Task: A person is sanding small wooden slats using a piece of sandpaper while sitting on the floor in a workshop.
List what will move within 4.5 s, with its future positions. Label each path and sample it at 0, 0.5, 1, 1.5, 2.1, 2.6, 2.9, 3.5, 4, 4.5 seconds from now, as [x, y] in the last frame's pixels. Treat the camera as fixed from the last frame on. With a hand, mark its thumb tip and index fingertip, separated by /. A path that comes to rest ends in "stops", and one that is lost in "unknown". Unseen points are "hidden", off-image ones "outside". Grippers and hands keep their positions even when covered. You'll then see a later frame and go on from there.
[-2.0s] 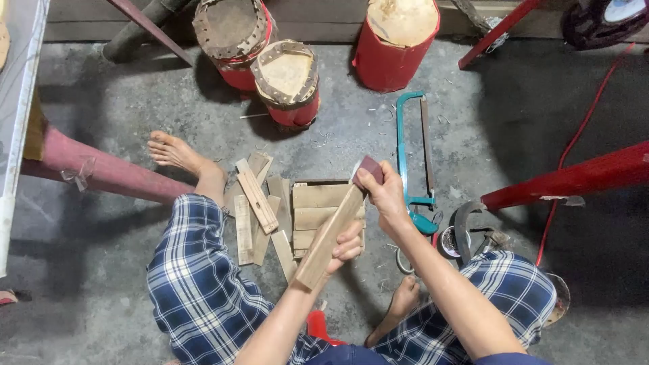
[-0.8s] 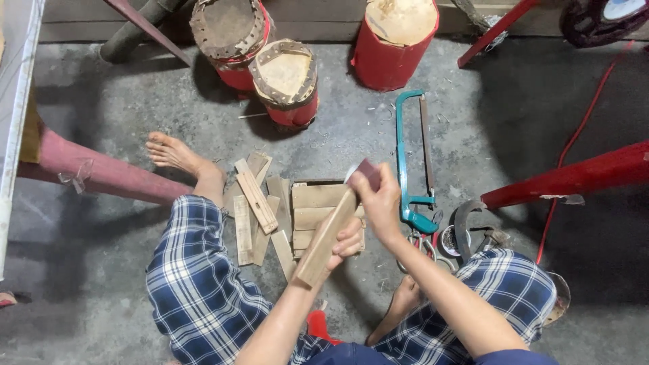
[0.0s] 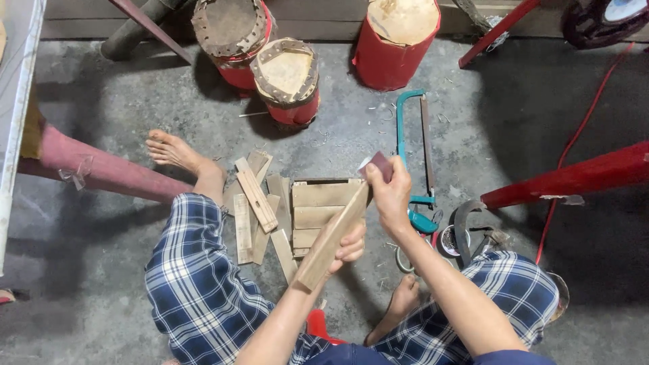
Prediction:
flat wooden slat: [332, 235] [328, 233] [331, 234] [330, 228] [345, 220] [348, 221] [341, 223] [351, 220] [345, 225] [357, 219]
folded maroon sandpaper: [376, 166] [371, 167] [373, 164] [371, 170] [388, 162] [392, 161] [380, 165] [397, 161] [377, 168] [386, 161]
left hand: [345, 208]/[357, 217] [339, 205]/[349, 214] [342, 205]/[355, 205] [339, 203]/[344, 213] [347, 206]/[370, 207] [345, 201]/[356, 212] [342, 201]/[348, 212] [348, 204]/[365, 204] [350, 206]/[352, 186] [360, 217]/[352, 182]
right hand: [367, 165]/[378, 173] [364, 165]/[371, 172] [363, 162]/[370, 167] [359, 171]/[367, 170] [379, 156]/[384, 160] [387, 154]/[389, 158] [369, 168]/[376, 166] [390, 157]/[391, 160] [366, 169]/[374, 164] [380, 156]/[388, 160]

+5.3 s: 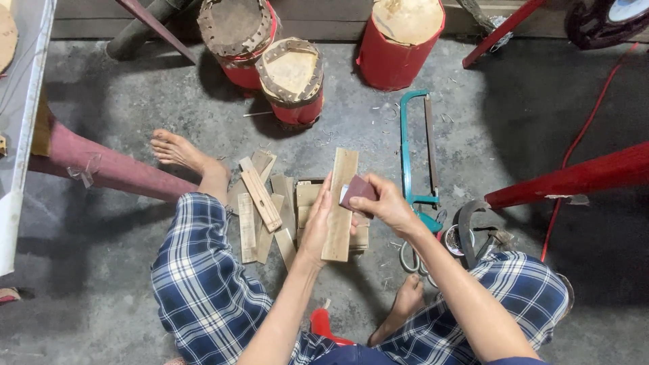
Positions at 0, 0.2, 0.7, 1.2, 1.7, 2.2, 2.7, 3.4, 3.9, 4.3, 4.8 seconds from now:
flat wooden slat: [340, 205] [350, 212] [349, 212] [347, 212] [345, 211] [348, 216] stops
folded maroon sandpaper: [357, 192] [385, 163] [378, 168] [373, 173] [373, 174] [389, 161] [389, 164] [392, 166] [391, 166] [391, 166] [385, 167]
left hand: [326, 189]/[331, 171] [340, 198]/[346, 177] [340, 199]/[345, 178] [337, 198]/[343, 177] [336, 198]/[341, 177] [339, 201]/[347, 180] stops
right hand: [347, 201]/[357, 191] [375, 164]/[384, 164] [365, 169]/[375, 167] [361, 177]/[370, 175] [362, 177]/[370, 175] [379, 160]/[383, 160] [380, 163]/[387, 164] [383, 162]/[388, 163] [381, 162]/[386, 161] [381, 161]/[386, 160] [370, 167]/[374, 156]

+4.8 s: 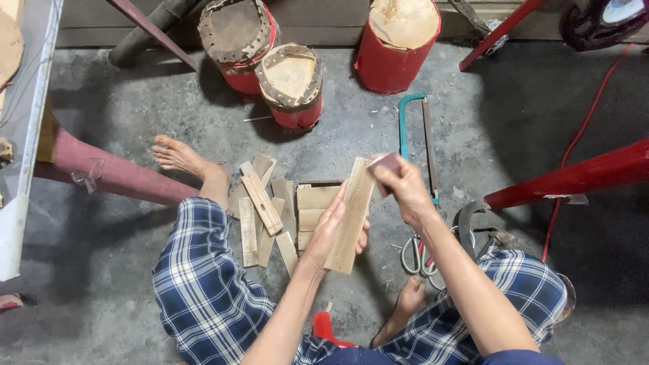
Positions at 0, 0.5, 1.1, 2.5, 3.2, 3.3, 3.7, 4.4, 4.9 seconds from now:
right hand: [370, 169]/[374, 158] [383, 160]/[383, 156] [366, 174]/[373, 171] [375, 164]/[382, 163] [373, 165]/[380, 167] [377, 163]/[383, 166] [369, 172]/[373, 162] [369, 166]/[373, 162] [374, 162]/[378, 159]

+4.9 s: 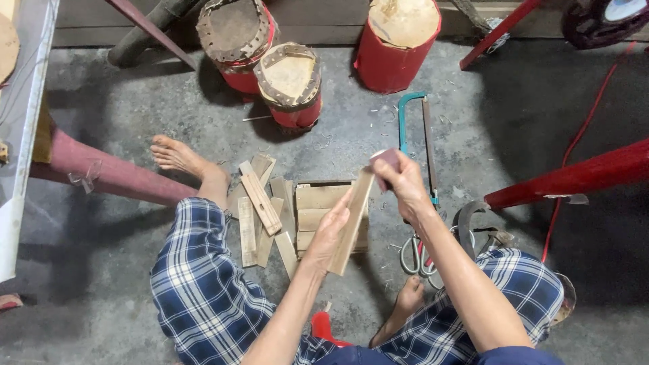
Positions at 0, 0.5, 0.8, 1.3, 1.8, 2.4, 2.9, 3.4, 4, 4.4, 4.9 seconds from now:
folded maroon sandpaper: [384, 164] [379, 168] [378, 167] [383, 167] [376, 175] [383, 169] [384, 170] [379, 173] [383, 168] [374, 172] [388, 163]
left hand: [349, 209]/[352, 186] [348, 209]/[360, 191] [347, 209]/[362, 194] [348, 207]/[353, 217] [346, 208]/[349, 218] [346, 210]/[361, 198] [350, 212]/[364, 197] [347, 211]/[364, 198] [347, 212]/[366, 201] [345, 208]/[357, 213] [350, 210]/[358, 190]
right hand: [372, 162]/[376, 159] [365, 167]/[371, 165] [365, 167]/[370, 164] [370, 166]/[374, 162] [361, 173]/[369, 165] [373, 166]/[377, 163] [375, 161]/[378, 163] [363, 171]/[372, 171] [366, 167]/[374, 169] [360, 178]/[369, 166] [379, 159]/[385, 163]

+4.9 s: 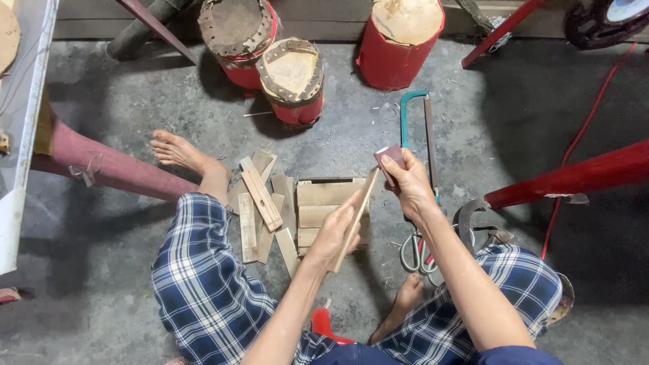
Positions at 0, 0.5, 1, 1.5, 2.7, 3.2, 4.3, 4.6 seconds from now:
flat wooden slat: [355, 219] [350, 218] [355, 221] [348, 220] [347, 224] [352, 228] [332, 191] [331, 190]
folded maroon sandpaper: [390, 161] [380, 170] [385, 167] [377, 171] [373, 175] [385, 168] [369, 193] [366, 195]
left hand: [351, 208]/[360, 187] [347, 206]/[348, 183] [351, 211]/[352, 187] [347, 211]/[347, 184] [346, 214]/[344, 193] [351, 218]/[349, 194] [339, 204]/[336, 192] [335, 197]/[317, 173]
right hand: [381, 156]/[387, 161] [369, 170]/[378, 161] [377, 164]/[382, 157] [367, 170]/[373, 156] [365, 181]/[367, 167] [379, 171]/[380, 159] [363, 201]/[362, 196] [354, 199]/[353, 193]

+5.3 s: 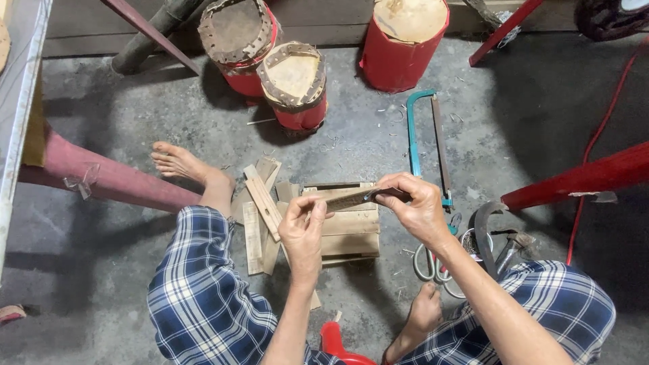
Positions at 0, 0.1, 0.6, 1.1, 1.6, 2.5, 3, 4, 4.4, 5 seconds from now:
flat wooden slat: [345, 201] [345, 201] [373, 200] [381, 203] [390, 204] [373, 195] [372, 211] [375, 217] [374, 217] [380, 218]
folded maroon sandpaper: [387, 196] [388, 196] [386, 208] [421, 169] [442, 159] [411, 171] [404, 176] [409, 171] stops
left hand: [326, 201]/[323, 196] [325, 201]/[323, 197] [358, 226]/[359, 210] [363, 230]/[369, 208] [370, 237]/[378, 210] [372, 226]/[364, 196] [369, 228]/[367, 202] [374, 231]/[373, 204] [374, 233]/[371, 204] [381, 233]/[376, 205]
right hand: [373, 197]/[376, 195] [373, 196]/[376, 195] [375, 204]/[375, 206] [405, 167]/[417, 162] [430, 146]/[438, 153] [395, 173]/[408, 165] [383, 182]/[394, 152] [397, 163]/[404, 165] [393, 164]/[395, 156] [400, 165]/[402, 167]

